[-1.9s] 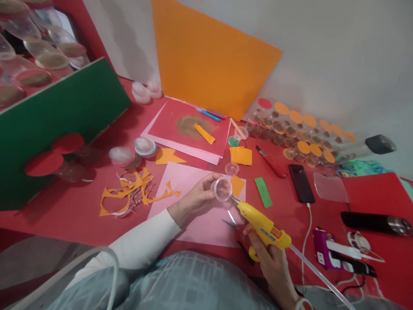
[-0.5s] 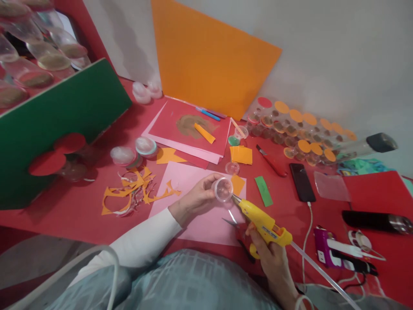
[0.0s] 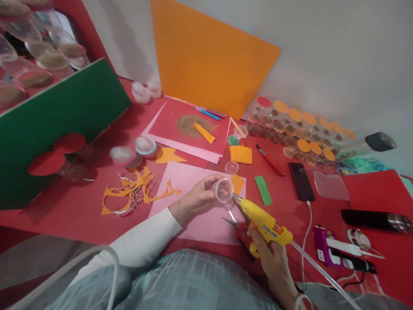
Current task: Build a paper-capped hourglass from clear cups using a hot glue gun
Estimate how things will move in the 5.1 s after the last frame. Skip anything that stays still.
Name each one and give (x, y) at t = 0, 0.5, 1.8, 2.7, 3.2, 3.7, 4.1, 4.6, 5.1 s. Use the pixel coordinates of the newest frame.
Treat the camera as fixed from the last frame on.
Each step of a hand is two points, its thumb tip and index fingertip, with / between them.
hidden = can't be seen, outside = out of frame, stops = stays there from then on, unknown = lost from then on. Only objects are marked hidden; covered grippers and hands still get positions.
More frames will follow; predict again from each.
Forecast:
clear plastic cup hourglass: (224, 191) (225, 194) (226, 196) (229, 200) (226, 196) (230, 202) (230, 199) stops
left hand: (220, 197)/(224, 185) (221, 199)/(227, 189) (222, 194)/(228, 192) (224, 197)/(231, 199) (221, 192)/(229, 195) (223, 198)/(231, 199) (226, 203)/(230, 191) (231, 211)/(233, 192) (233, 211)/(234, 192)
right hand: (250, 229)/(245, 229) (251, 228)/(245, 229) (250, 228)/(245, 233) (250, 228)/(246, 238) (250, 228)/(246, 237) (251, 226)/(246, 232) (252, 227)/(246, 225) (255, 230)/(245, 231) (251, 230)/(245, 234)

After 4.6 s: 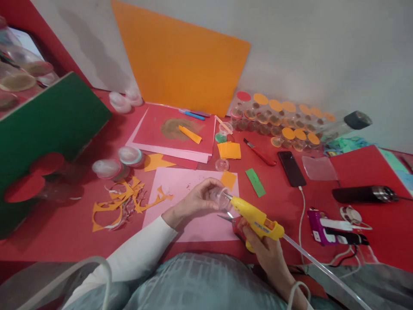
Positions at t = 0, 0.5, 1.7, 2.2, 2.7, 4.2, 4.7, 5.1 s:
clear plastic cup hourglass: (221, 197) (220, 197) (220, 197) (221, 198) (221, 199) (222, 200) (222, 198) (215, 186)
left hand: (221, 209)/(222, 190) (222, 208)/(223, 190) (221, 208)/(222, 190) (222, 210)/(222, 191) (221, 210)/(222, 191) (222, 211)/(223, 192) (220, 208)/(221, 189) (211, 195)/(212, 179)

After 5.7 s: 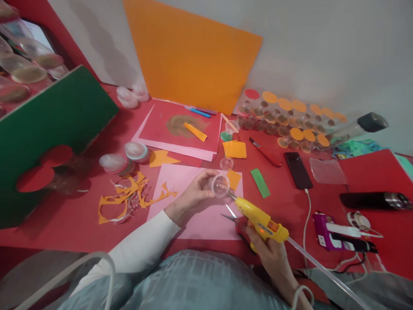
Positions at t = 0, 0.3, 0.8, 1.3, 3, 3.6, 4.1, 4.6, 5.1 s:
clear plastic cup hourglass: (220, 186) (219, 186) (219, 186) (221, 188) (210, 180) stops
yellow hot glue gun: (259, 220) (259, 220) (258, 220) (260, 218) (250, 192) (249, 193) stops
left hand: (217, 196)/(217, 178) (217, 196)/(217, 178) (217, 196)/(217, 179) (216, 199)/(218, 181) (212, 187)/(205, 170) stops
right hand: (246, 226)/(243, 227) (246, 225)/(242, 226) (246, 224)/(242, 226) (246, 224)/(241, 222) (238, 197)/(236, 195) (237, 198)/(235, 196) stops

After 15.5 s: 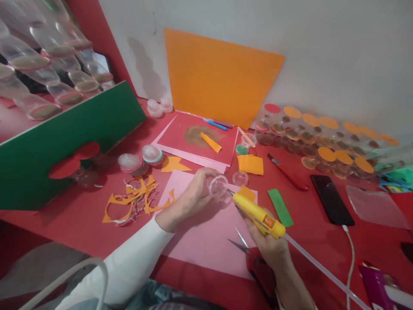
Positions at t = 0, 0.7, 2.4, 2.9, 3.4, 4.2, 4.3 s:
left hand: (219, 190)/(216, 178) (220, 194)/(218, 180) (223, 196)/(223, 185) (224, 195)/(222, 184) (223, 194)/(221, 183) (221, 192)/(218, 178) (220, 191)/(217, 178)

